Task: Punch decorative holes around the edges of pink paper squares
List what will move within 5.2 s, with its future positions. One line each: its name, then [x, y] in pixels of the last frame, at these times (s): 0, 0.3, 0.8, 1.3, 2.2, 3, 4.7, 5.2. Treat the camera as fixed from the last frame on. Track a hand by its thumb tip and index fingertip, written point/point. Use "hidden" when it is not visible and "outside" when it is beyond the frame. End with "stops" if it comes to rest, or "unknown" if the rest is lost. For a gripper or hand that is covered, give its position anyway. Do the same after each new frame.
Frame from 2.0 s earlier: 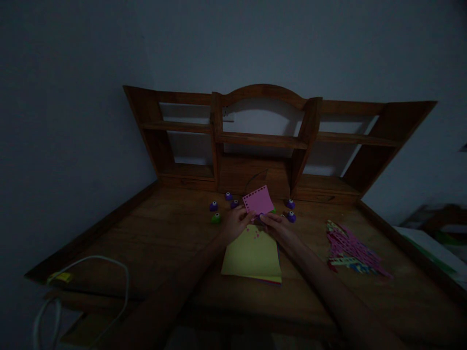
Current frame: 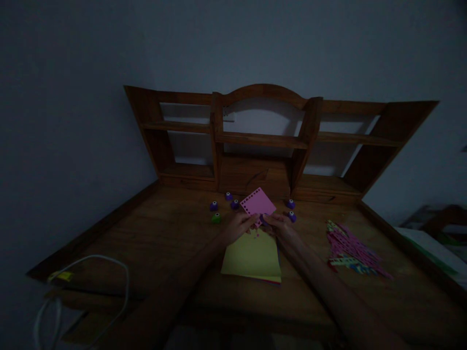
pink paper square: [258, 204] [258, 204] [249, 198] [248, 202] [241, 199] [223, 192] [255, 204] [254, 202]
purple craft punch: [261, 220] [260, 220] [264, 220] [272, 213] [271, 213] [240, 207] hidden hidden
left hand: [257, 216]/[257, 227] [256, 214]/[255, 226] [249, 207]/[248, 220] [248, 207]/[249, 222] [243, 203]/[244, 219] [227, 196]/[234, 210] [252, 209]/[253, 221] unknown
right hand: [265, 217]/[263, 221] [263, 218]/[263, 223] [268, 210]/[260, 224] [276, 205]/[264, 218] [277, 205]/[267, 216] [241, 211]/[241, 211] unknown

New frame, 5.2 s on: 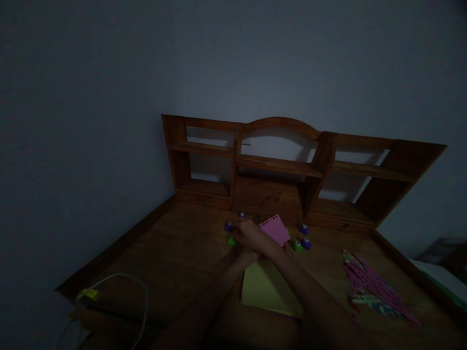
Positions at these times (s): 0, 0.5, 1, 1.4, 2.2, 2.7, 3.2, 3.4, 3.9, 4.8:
pink paper square: [272, 227] [270, 226] [269, 224] [271, 227] [272, 229] [273, 227] [277, 230] [277, 230] [277, 234] [277, 236]
green craft punch: [231, 241] [253, 221] [291, 238] [290, 239] [288, 240] [284, 243] [282, 246] [281, 247] [281, 247] [281, 250]
right hand: [235, 235]/[233, 235] [254, 226]/[253, 218] [296, 239]/[294, 235] [297, 244]/[295, 237] [291, 250]/[290, 240] [285, 256]/[285, 239] [283, 258]/[282, 243] [283, 257]/[282, 245] [287, 251]/[283, 248] [285, 251]/[284, 252]

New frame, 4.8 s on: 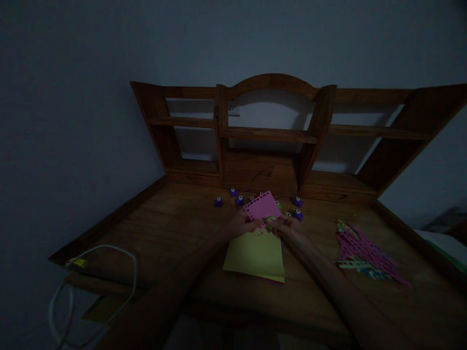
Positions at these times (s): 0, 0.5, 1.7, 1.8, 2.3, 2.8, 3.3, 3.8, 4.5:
left hand: [265, 223]/[262, 222] [266, 225]/[264, 223] [260, 212]/[256, 220] [260, 213]/[257, 220] [261, 215]/[257, 220] [261, 214]/[258, 217] [262, 214]/[258, 218] [261, 214]/[257, 223] [263, 218]/[262, 220]

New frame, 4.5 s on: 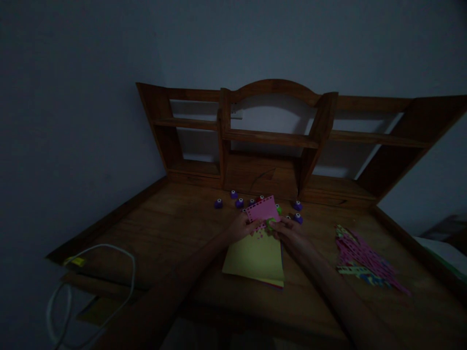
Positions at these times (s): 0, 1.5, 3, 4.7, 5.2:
pink paper square: [262, 210] [262, 207] [256, 206] [227, 193] [233, 193]
green craft punch: [270, 224] [270, 222] [273, 228] [277, 219] [280, 219]
left hand: [264, 221]/[262, 223] [269, 223]/[271, 219] [262, 209]/[264, 210] [236, 198]/[237, 207] unknown
right hand: [271, 225]/[270, 222] [271, 224]/[268, 219] [273, 219]/[265, 225] [279, 216]/[272, 220] [285, 213]/[279, 211]

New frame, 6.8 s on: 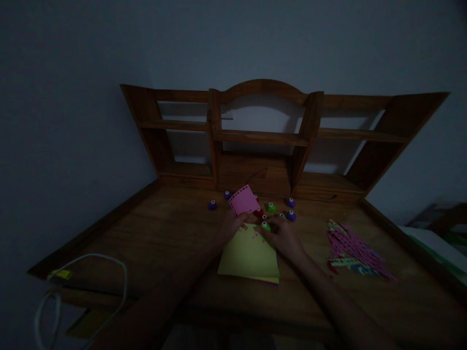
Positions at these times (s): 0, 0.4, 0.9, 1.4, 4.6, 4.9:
green craft punch: [266, 227] [277, 222] [277, 223] [278, 223] stops
left hand: [249, 214]/[250, 216] [249, 211]/[250, 215] [252, 209]/[256, 220] [259, 220]/[264, 227] unknown
right hand: [261, 229]/[261, 222] [273, 223]/[275, 220] [276, 224]/[277, 220] [275, 223]/[278, 220] [299, 209]/[296, 208] [287, 212]/[287, 211]

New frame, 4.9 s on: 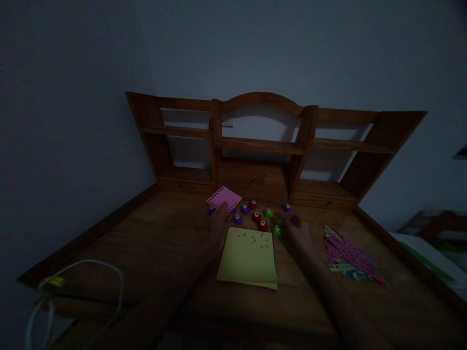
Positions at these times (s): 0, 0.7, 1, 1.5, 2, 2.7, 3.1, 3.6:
pink paper square: hidden [237, 198] [224, 197] [216, 197] [214, 197] [238, 198] [245, 202] [246, 207]
purple craft punch: [287, 208] [287, 208] [287, 208] [287, 208] [287, 208] [286, 206] [276, 215] [268, 221]
right hand: [285, 218]/[284, 217] [282, 224]/[280, 220] [282, 224]/[280, 220] [282, 224]/[281, 220] [285, 218]/[284, 216] [284, 207]/[287, 207] [269, 218]/[269, 210] [264, 225]/[260, 217]

